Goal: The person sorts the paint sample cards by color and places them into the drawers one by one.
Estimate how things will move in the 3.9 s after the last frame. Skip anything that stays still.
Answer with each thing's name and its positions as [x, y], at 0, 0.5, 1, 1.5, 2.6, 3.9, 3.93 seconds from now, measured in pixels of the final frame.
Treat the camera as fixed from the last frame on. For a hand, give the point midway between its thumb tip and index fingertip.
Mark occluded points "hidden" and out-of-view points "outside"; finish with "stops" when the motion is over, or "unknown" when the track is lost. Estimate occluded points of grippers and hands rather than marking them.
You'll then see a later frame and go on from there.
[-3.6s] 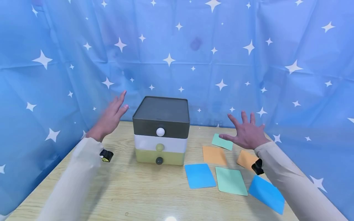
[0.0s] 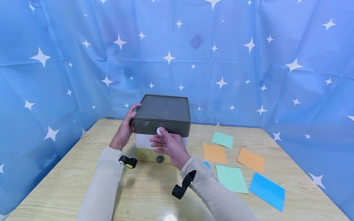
dark gray drawer with white knob: [161, 127] [160, 131] [160, 133] [160, 135] [158, 140] stops
right hand: [161, 132] [159, 138] [159, 143] [158, 148] [155, 159] [179, 187] [180, 186]

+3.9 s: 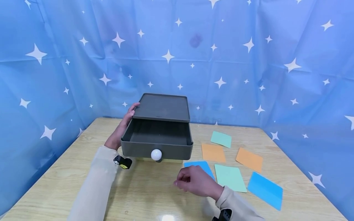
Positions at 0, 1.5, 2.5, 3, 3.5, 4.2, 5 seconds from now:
blue paint sample card: [201, 168] [190, 172] [193, 166] [200, 161] [207, 147] [211, 138] [191, 132]
right hand: [179, 185] [193, 172] [198, 170] [204, 165] [210, 150] [211, 140] [193, 137]

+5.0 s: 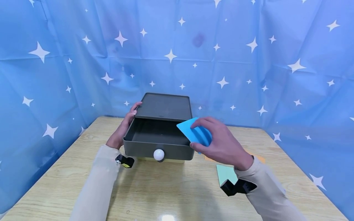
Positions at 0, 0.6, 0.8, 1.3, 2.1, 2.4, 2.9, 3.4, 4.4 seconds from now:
blue paint sample card: [194, 133] [185, 141] [179, 140] [171, 136] [167, 137] stops
blue paint sample card: [275, 192] [275, 192] [275, 192] [275, 192] [275, 192] [275, 192] [275, 192] [275, 192] [266, 191]
right hand: [196, 137] [187, 148] [183, 148] [176, 141] [175, 135] [181, 131] [208, 130] [237, 150] [264, 187]

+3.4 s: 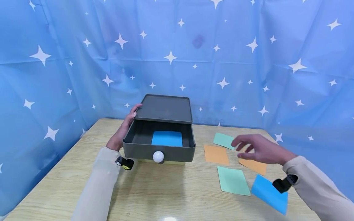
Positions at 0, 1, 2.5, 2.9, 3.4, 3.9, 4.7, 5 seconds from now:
blue paint sample card: [269, 195] [267, 194] [269, 196] [269, 195] [268, 198] [271, 190] [251, 173] [244, 160]
right hand: [238, 152] [266, 189] [275, 197] [274, 194] [271, 200] [273, 193] [256, 174] [250, 163]

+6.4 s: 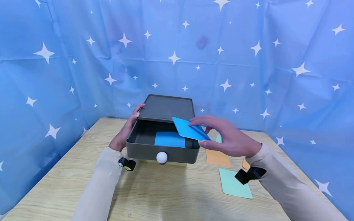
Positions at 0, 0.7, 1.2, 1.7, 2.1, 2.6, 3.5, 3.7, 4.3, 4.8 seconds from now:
dark gray drawer with white knob: [163, 147] [163, 147] [163, 147] [163, 147] [163, 147] [162, 145] [164, 129] stops
blue paint sample card: [190, 130] [178, 136] [173, 139] [173, 139] [173, 139] [173, 139] [173, 139] [173, 139] hidden hidden
right hand: [198, 134] [184, 138] [185, 138] [185, 144] [170, 161] [163, 157] [165, 138] [165, 135] [167, 134] [166, 146]

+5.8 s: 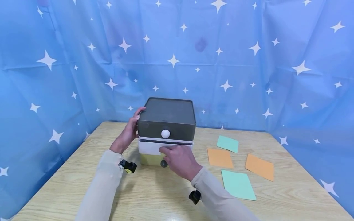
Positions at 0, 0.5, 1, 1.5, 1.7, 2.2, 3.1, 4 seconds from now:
white drawer with green knob: [158, 147] [164, 150] [164, 155] [163, 158] stops
light green paint sample card: [238, 185] [238, 185] [238, 185] [238, 185] [238, 185] [238, 185] [229, 182] [227, 184]
right hand: [168, 155] [167, 162] [166, 172] [165, 176] [165, 178] [207, 189] [229, 180] [227, 179]

